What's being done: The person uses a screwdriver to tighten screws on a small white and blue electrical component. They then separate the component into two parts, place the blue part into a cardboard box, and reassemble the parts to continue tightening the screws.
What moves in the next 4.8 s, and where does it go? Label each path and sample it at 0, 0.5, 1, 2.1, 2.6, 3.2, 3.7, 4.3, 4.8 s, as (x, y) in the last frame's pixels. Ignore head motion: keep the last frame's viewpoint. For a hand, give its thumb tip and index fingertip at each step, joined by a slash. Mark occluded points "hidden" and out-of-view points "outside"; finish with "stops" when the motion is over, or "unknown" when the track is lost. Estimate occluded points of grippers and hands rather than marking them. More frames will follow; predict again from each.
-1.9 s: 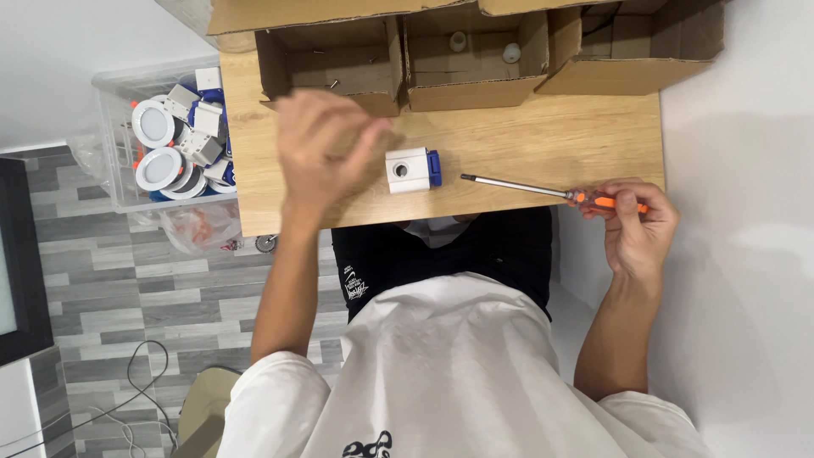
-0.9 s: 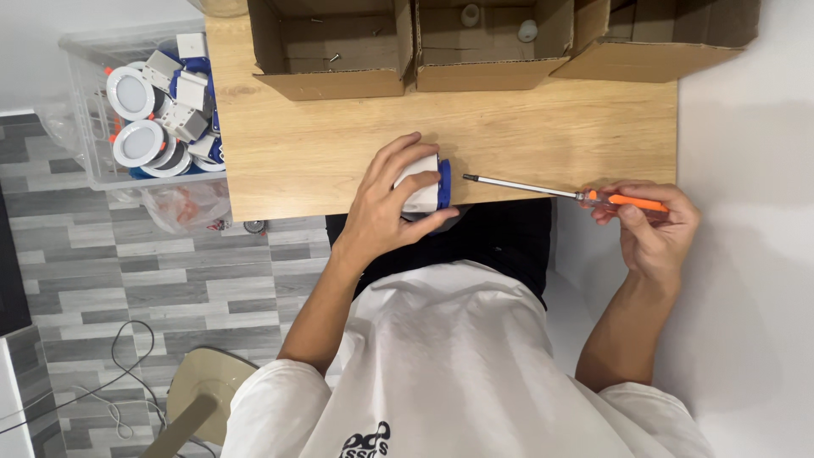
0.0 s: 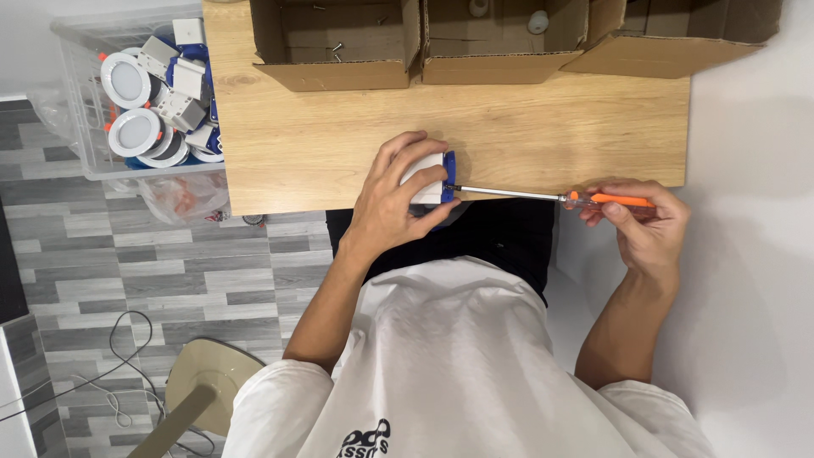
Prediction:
left hand: (458, 195)/(447, 174) (458, 193)/(448, 175) (456, 193)/(446, 174) (457, 192)/(447, 173) (457, 191)/(447, 174) (459, 194)/(448, 174) (444, 192)/(447, 174) stops
right hand: (608, 205)/(603, 193) (611, 181)/(591, 207) (596, 207)/(593, 188) (591, 208)/(608, 194) (599, 196)/(600, 186) (602, 190)/(601, 186) (618, 182)/(599, 186) (617, 181)/(599, 179) (602, 198)/(616, 171)

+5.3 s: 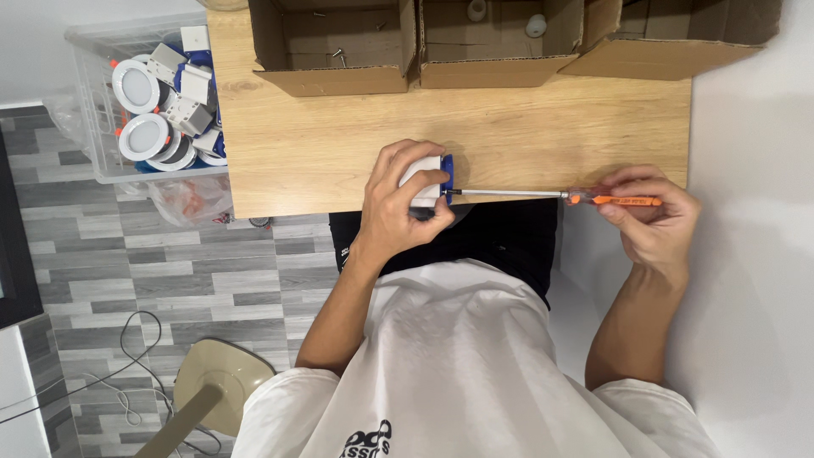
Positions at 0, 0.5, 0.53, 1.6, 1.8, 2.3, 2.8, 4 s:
orange-handled screwdriver: (558, 195) (558, 196) (558, 195) (572, 200) (574, 196) (584, 182) (591, 168) (567, 202)
small silver screw: (449, 192) (448, 192) (448, 192) (459, 199) (437, 179) (374, 124) (301, 60) (301, 60)
left hand: (439, 194)/(443, 179) (440, 193)/(443, 180) (440, 193)/(444, 181) (462, 199)/(458, 197) (453, 181)/(449, 187) (363, 33)/(324, 44) (467, 217)/(435, 143) (464, 199)/(450, 180)
right hand: (600, 206)/(616, 194) (608, 201)/(617, 191) (606, 202)/(618, 191) (634, 204)/(637, 201) (637, 204)/(641, 199) (644, 198)/(645, 193) (649, 197)/(655, 183) (639, 211)/(635, 202)

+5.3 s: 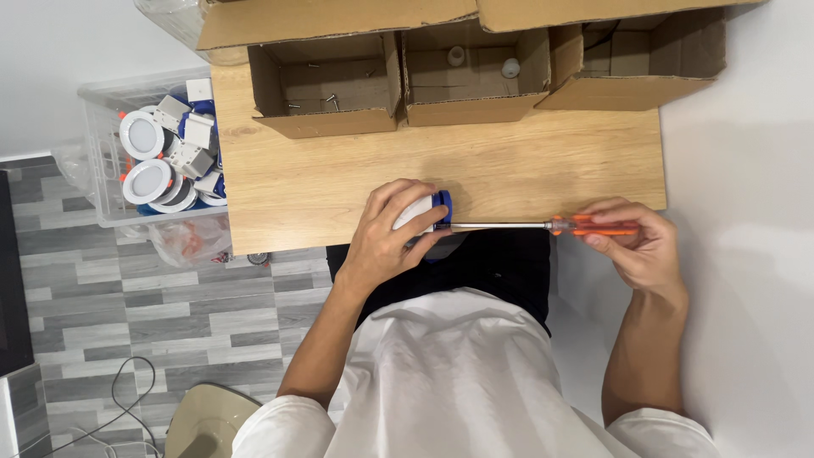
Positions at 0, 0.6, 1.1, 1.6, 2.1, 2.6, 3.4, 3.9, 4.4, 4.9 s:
right hand: (587, 239)/(597, 224) (590, 233)/(592, 221) (592, 217)/(584, 217) (591, 238)/(588, 214) (583, 240)/(597, 224) (586, 235)/(595, 221) (583, 240)/(600, 227) (582, 233)/(596, 215) (599, 211)/(590, 209) (586, 232)/(605, 217)

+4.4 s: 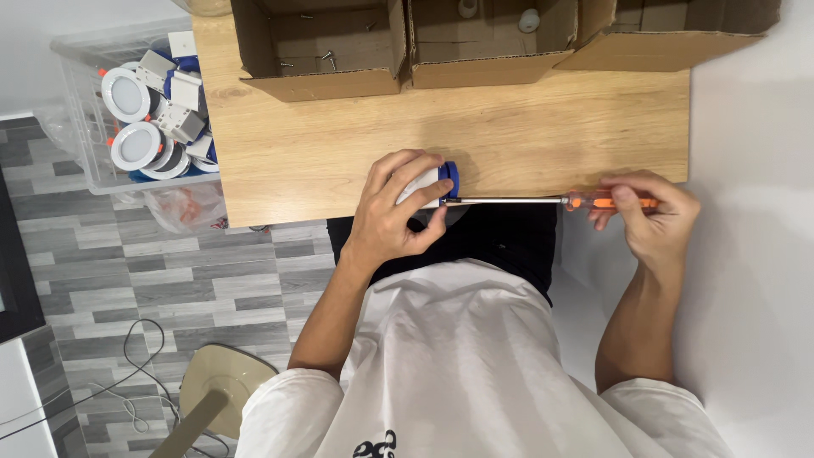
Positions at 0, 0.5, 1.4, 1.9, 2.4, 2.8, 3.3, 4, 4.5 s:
orange-handled screwdriver: (558, 200) (560, 198) (568, 200) (580, 211) (584, 199) (594, 221) (588, 221) (575, 217) (567, 211)
small silver screw: (450, 201) (450, 202) (450, 198) (452, 213) (331, 24) hidden hidden hidden hidden
left hand: (443, 200)/(448, 184) (440, 198)/(446, 184) (442, 195)/(446, 190) (453, 208)/(448, 213) (340, 27)/(323, 39) (361, 68)/(329, 82) (460, 211)/(441, 177) (469, 220)/(456, 193) (465, 213)/(458, 195)
right hand: (618, 185)/(607, 183) (601, 207)/(623, 191) (613, 210)/(625, 204) (634, 223)/(651, 222) (625, 226)/(640, 226) (638, 251)/(647, 248) (638, 258)/(650, 246) (641, 240)/(642, 229) (632, 228)/(634, 215)

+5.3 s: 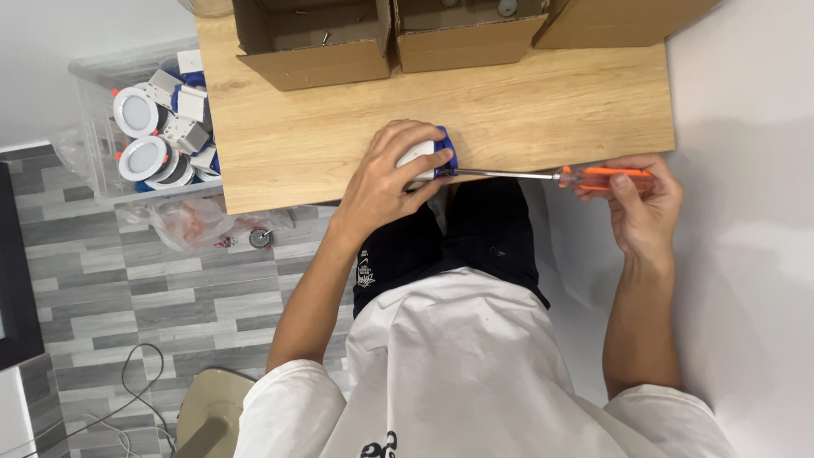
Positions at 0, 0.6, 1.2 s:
right hand: (615, 175)/(609, 170) (596, 185)/(598, 172) (599, 172)/(598, 162)

